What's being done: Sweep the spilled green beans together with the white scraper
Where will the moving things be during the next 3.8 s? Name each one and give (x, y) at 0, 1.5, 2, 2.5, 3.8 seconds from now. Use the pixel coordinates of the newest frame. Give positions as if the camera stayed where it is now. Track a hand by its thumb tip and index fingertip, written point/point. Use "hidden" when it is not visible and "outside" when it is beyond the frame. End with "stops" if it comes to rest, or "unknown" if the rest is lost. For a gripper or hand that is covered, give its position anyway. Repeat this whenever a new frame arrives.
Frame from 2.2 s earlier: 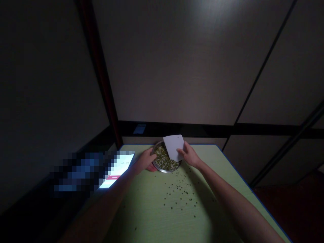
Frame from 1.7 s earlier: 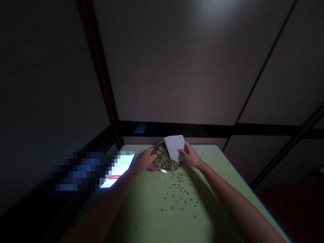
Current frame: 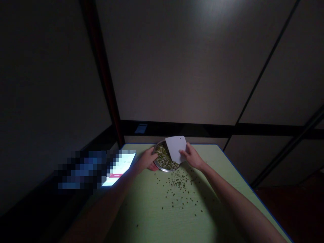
round metal plate of beans: (167, 156) (159, 153) (151, 147) (150, 147) (156, 148)
white plastic scraper: (177, 148) (192, 139) (213, 143) (209, 144) (193, 158)
left hand: (159, 156)/(160, 151) (150, 156)/(151, 155) (143, 151)/(142, 151) (142, 151)/(142, 151) (149, 150)/(148, 150)
right hand: (181, 151)/(181, 148) (195, 142)/(195, 138) (218, 144)/(215, 142) (216, 148)/(210, 145) (202, 161)/(194, 159)

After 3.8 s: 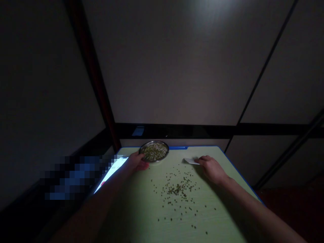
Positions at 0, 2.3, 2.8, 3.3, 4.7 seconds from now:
white plastic scraper: (193, 161) hidden (137, 199) outside (143, 187)

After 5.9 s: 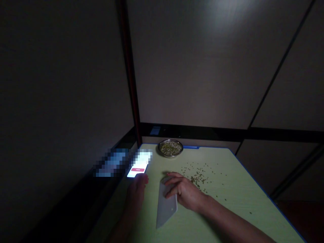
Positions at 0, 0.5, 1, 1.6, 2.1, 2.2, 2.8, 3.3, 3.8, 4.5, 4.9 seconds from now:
white plastic scraper: (167, 202) (184, 192) (187, 187) (176, 177) (182, 178) (182, 179) (211, 154) (211, 159) (196, 163) (189, 167) (191, 174)
loose green beans: (196, 179) (198, 180) (201, 181) (194, 183) (195, 187) (195, 188) (191, 180) stops
left hand: (144, 176)/(147, 181) (146, 177)/(148, 183) (143, 176)/(146, 182) (147, 177)/(147, 184) (181, 139)/(181, 128) (183, 137)/(183, 126) (159, 177)/(157, 183) stops
right hand: (173, 195)/(162, 201) (186, 188)/(181, 190) (192, 182)/(185, 183) (182, 175)/(175, 175) (190, 176)/(182, 176) (192, 176)/(183, 176) (219, 156)/(216, 157) (217, 162)/(212, 159) (204, 168)/(198, 164) (198, 170)/(192, 169) (202, 176)/(193, 174)

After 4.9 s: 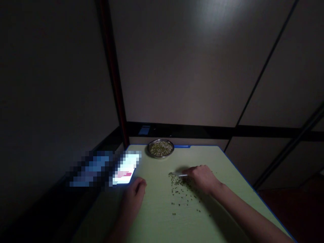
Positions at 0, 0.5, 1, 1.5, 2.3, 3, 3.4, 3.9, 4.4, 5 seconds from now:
white plastic scraper: (182, 175) (177, 175) (185, 183) (216, 160) (198, 169) (193, 169) (250, 178) (255, 185) (250, 183) (235, 183)
right hand: (193, 177)/(184, 175) (186, 176)/(177, 173) (197, 184)/(186, 183) (222, 163)/(218, 160) (203, 175)/(200, 171) (200, 175)/(196, 170) (251, 176)/(247, 173) (257, 184)/(252, 177) (255, 187)/(248, 178) (235, 183)/(231, 178)

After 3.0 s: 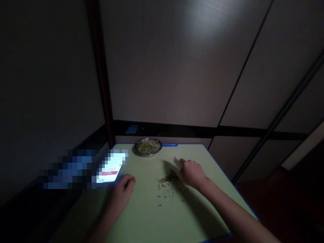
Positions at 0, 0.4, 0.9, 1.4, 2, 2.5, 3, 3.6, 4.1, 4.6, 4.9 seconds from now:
white plastic scraper: (179, 165) (227, 170) (231, 177) (227, 175) (215, 176) (206, 173) (227, 188) (208, 196) (189, 193) (180, 187) (177, 184)
right hand: (184, 170)/(182, 166) (227, 169)/(225, 166) (232, 175)/(228, 170) (230, 178)/(225, 171) (215, 175)/(212, 172) (207, 171)/(208, 167) (223, 180)/(224, 171) (202, 186)/(204, 176) (185, 180)/(189, 168) (177, 175)/(182, 164) (175, 172)/(178, 163)

